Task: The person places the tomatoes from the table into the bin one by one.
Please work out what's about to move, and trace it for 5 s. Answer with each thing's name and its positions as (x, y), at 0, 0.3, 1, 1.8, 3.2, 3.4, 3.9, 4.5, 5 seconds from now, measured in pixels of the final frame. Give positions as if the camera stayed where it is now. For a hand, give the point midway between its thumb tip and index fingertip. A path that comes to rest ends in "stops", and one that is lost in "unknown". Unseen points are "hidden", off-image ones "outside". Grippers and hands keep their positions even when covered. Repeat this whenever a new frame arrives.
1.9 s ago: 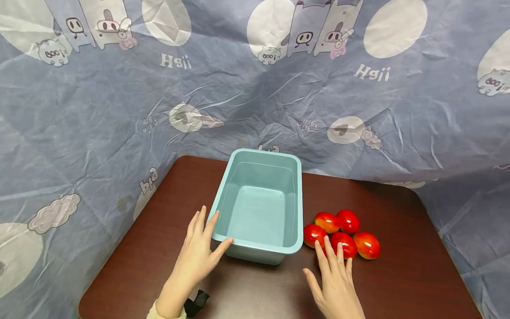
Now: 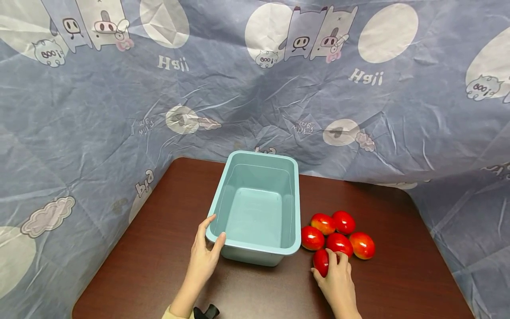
red tomato: (324, 262) (324, 263) (325, 244) (325, 216) (287, 208) (283, 216) (253, 225) stops
light blue plastic bin: (255, 207) (257, 209) (257, 209) (260, 212) (265, 216) stops
left hand: (225, 225) (226, 227) (225, 227) (227, 230) (233, 234) stops
right hand: (326, 260) (328, 261) (332, 240) (338, 209) (296, 206) (290, 215) (289, 223) (337, 210) (353, 229)

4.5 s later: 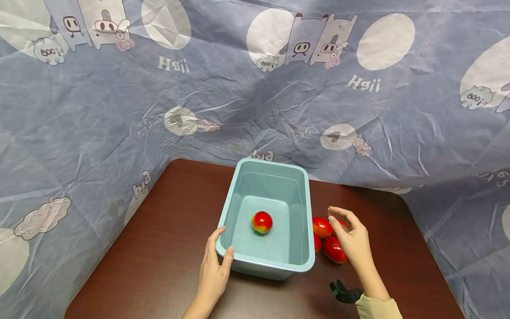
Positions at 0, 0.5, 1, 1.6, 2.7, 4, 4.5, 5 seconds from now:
orange-red tomato: (359, 250) (359, 250) (360, 249) (360, 248) (352, 223) (298, 215) (283, 222) (283, 222)
right hand: (336, 213) (351, 233) (368, 242) (367, 246) (360, 219) (302, 216) (294, 224) (316, 219)

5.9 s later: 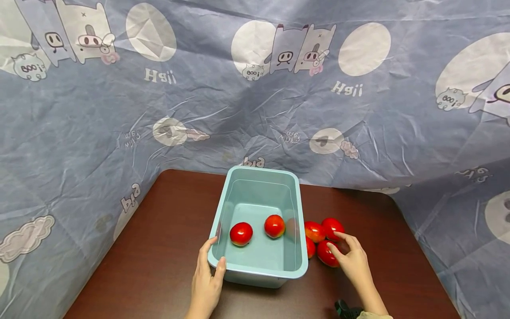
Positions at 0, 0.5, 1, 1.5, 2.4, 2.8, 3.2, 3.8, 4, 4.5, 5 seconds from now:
red tomato: (328, 253) (329, 252) (328, 252) (327, 252) (333, 236) (329, 223) (317, 213) (288, 219) (281, 226) (275, 238) (258, 250)
right hand: (337, 239) (335, 249) (334, 251) (334, 251) (341, 233) (338, 220) (328, 210) (295, 220) (287, 227) (280, 240) (287, 232)

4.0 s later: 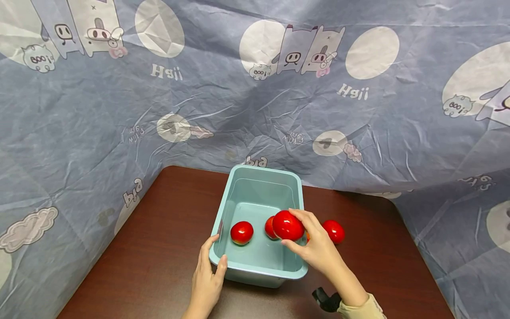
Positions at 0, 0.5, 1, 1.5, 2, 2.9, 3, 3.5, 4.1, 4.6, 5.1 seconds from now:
red tomato: (288, 226) (281, 238) (263, 249) stops
red tomato: (333, 232) (333, 232) (333, 232) (333, 232) (333, 232) (333, 232) (333, 231) (334, 232) (333, 232) (337, 232) (340, 218)
right hand: (290, 227) (283, 240) (290, 233) (333, 222) (346, 231) (343, 231) (343, 232) (343, 232) (343, 233) (347, 231) (351, 218)

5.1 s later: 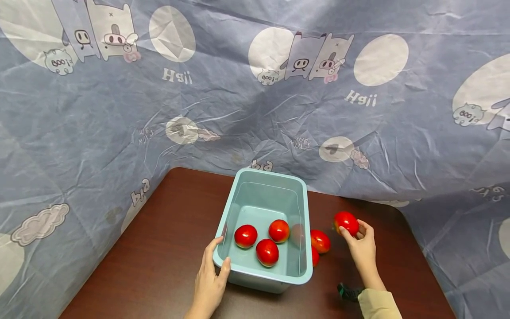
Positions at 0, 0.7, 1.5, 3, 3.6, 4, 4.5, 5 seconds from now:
red tomato: (346, 224) (327, 205) (299, 213) (266, 267) stops
right hand: (357, 224) (339, 208) (308, 215) (288, 243) (328, 219) (338, 227) (331, 236) (328, 237)

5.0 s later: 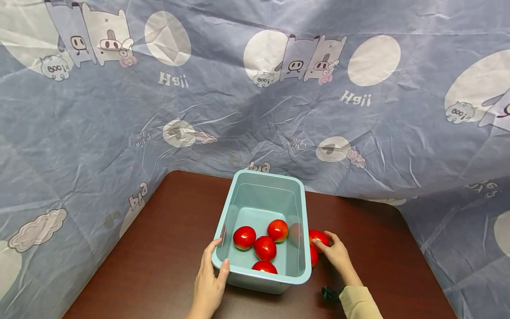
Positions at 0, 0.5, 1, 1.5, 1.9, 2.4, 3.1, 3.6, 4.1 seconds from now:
red and yellow tomato: (319, 240) (320, 240) (324, 234) (327, 225) (323, 213) (313, 204) (288, 216) (274, 236) (271, 252)
right hand: (327, 237) (328, 237) (335, 231) (338, 222) (334, 210) (324, 203) (297, 214) (279, 235) (277, 242)

